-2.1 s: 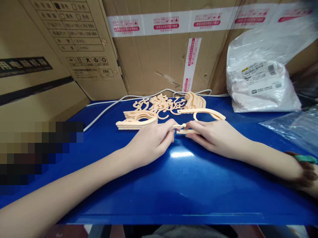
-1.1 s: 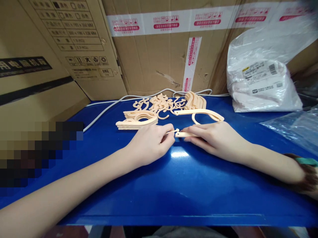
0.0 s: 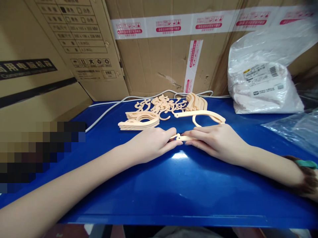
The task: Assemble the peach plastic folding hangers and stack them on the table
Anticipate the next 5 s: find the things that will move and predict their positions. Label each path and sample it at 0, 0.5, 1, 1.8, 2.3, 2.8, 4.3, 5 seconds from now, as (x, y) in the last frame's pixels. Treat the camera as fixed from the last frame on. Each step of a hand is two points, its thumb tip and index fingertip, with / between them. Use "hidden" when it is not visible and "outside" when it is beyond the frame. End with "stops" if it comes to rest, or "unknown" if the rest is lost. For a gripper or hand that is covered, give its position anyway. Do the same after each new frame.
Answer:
peach plastic folding hanger: (202, 121) (202, 125) (200, 126) (197, 124) (196, 122) (194, 127) (194, 127) (196, 130)
small peach plastic hanger clip: (174, 137) (177, 137) (176, 140) (174, 146) hidden hidden (181, 126) (185, 136)
left hand: (181, 143)/(170, 144) (179, 140)/(168, 141) (182, 140)/(168, 142) (181, 151)/(169, 149) (181, 144)/(173, 145) (178, 139)/(172, 138) (171, 134)/(175, 131) (177, 137)/(172, 134)
right hand: (189, 141)/(184, 138) (189, 141)/(185, 141) (189, 142)/(185, 143) (189, 146)/(184, 144) (190, 144)/(184, 139) (196, 123)/(196, 125) (201, 120)/(201, 123) (201, 121)/(198, 123)

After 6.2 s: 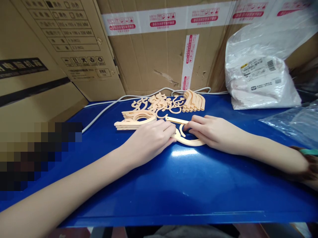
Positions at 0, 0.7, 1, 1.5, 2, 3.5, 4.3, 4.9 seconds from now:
peach plastic folding hanger: (186, 133) (185, 134) (188, 136) (179, 144) (176, 144) (175, 138) stops
small peach plastic hanger clip: (178, 136) (179, 134) (179, 134) (176, 130) (176, 130) (180, 126) stops
left hand: (177, 137)/(171, 137) (177, 136)/(171, 133) (177, 136)/(171, 133) (174, 132)/(178, 131) (173, 139)/(179, 131) (182, 141)/(178, 128) (136, 93)/(140, 107) (135, 94)/(137, 108)
right hand: (192, 132)/(185, 131) (189, 134)/(185, 133) (189, 136)/(188, 137) (185, 151)/(187, 151) (191, 137)/(187, 138) (185, 153)/(186, 149) (186, 155)/(181, 147) (186, 155)/(180, 147)

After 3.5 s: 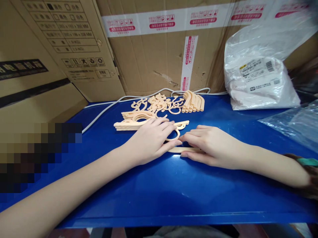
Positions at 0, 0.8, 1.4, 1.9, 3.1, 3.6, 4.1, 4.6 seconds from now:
left hand: (181, 142)/(177, 128) (135, 93)/(140, 108) (134, 95)/(136, 109) (135, 98)/(137, 109) (137, 98)/(139, 106) (128, 91)/(135, 104) (130, 94)/(135, 108) (127, 93)/(135, 107)

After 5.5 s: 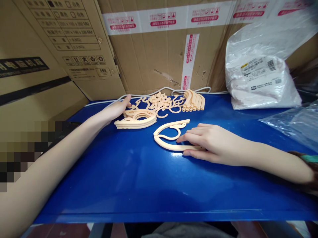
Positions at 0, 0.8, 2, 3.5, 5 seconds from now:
small peach plastic hanger clip: (133, 106) (124, 101) (188, 121) (187, 129) (200, 122)
left hand: (131, 94)/(134, 107) (120, 83)/(124, 94) (183, 149)/(194, 144) (128, 127)/(132, 100) (182, 141)/(178, 144)
right hand: (186, 154)/(180, 146) (185, 153)/(179, 145) (189, 128)/(189, 112) (196, 130)/(191, 134) (197, 126)/(210, 135)

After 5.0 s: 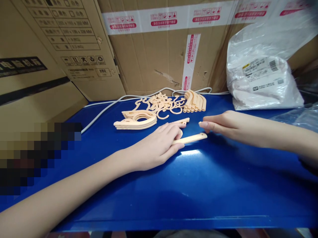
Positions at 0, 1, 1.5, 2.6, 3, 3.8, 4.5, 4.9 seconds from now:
peach plastic folding hanger: (179, 134) (177, 129) (176, 130) (177, 132) (178, 134) (182, 149) (180, 148) (178, 148)
small peach plastic hanger clip: (203, 124) (208, 126) (202, 131) (203, 137) (205, 139) (210, 166) (198, 147) (192, 137)
left hand: (185, 144)/(180, 147) (185, 142)/(188, 135) (182, 141)/(181, 146) (182, 143)/(181, 148) (183, 145)/(181, 150) (184, 154)/(184, 156) (184, 146)/(187, 136) (181, 142)/(184, 133)
right hand: (200, 128)/(213, 137) (199, 133)/(207, 142) (192, 135)/(205, 142) (196, 139)/(208, 141) (197, 142)/(209, 141) (203, 175)/(227, 171) (191, 170)/(200, 160) (187, 166)/(197, 150)

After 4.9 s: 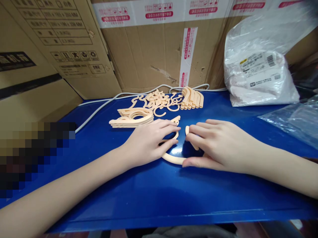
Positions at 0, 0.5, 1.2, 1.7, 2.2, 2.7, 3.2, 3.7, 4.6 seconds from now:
peach plastic folding hanger: (175, 145) (174, 148) (172, 140) (175, 140) (189, 143) (183, 143) (182, 144) (136, 108) (132, 112)
small peach plastic hanger clip: (189, 134) (183, 139) (174, 147) (184, 137) hidden hidden hidden hidden hidden
left hand: (177, 139)/(181, 131) (174, 136)/(179, 132) (163, 128)/(175, 126) (166, 129)/(176, 122) (176, 151)/(184, 122) (185, 168)/(181, 117) (177, 158)/(184, 123) (134, 118)/(137, 93) (130, 123)/(134, 100)
right hand: (183, 163)/(194, 147) (189, 172)/(185, 170) (191, 150)/(177, 149) (190, 136)/(184, 130) (184, 152)/(179, 133) (187, 177)/(169, 134) (195, 121)/(189, 107) (188, 134)/(182, 123) (188, 134)/(182, 124)

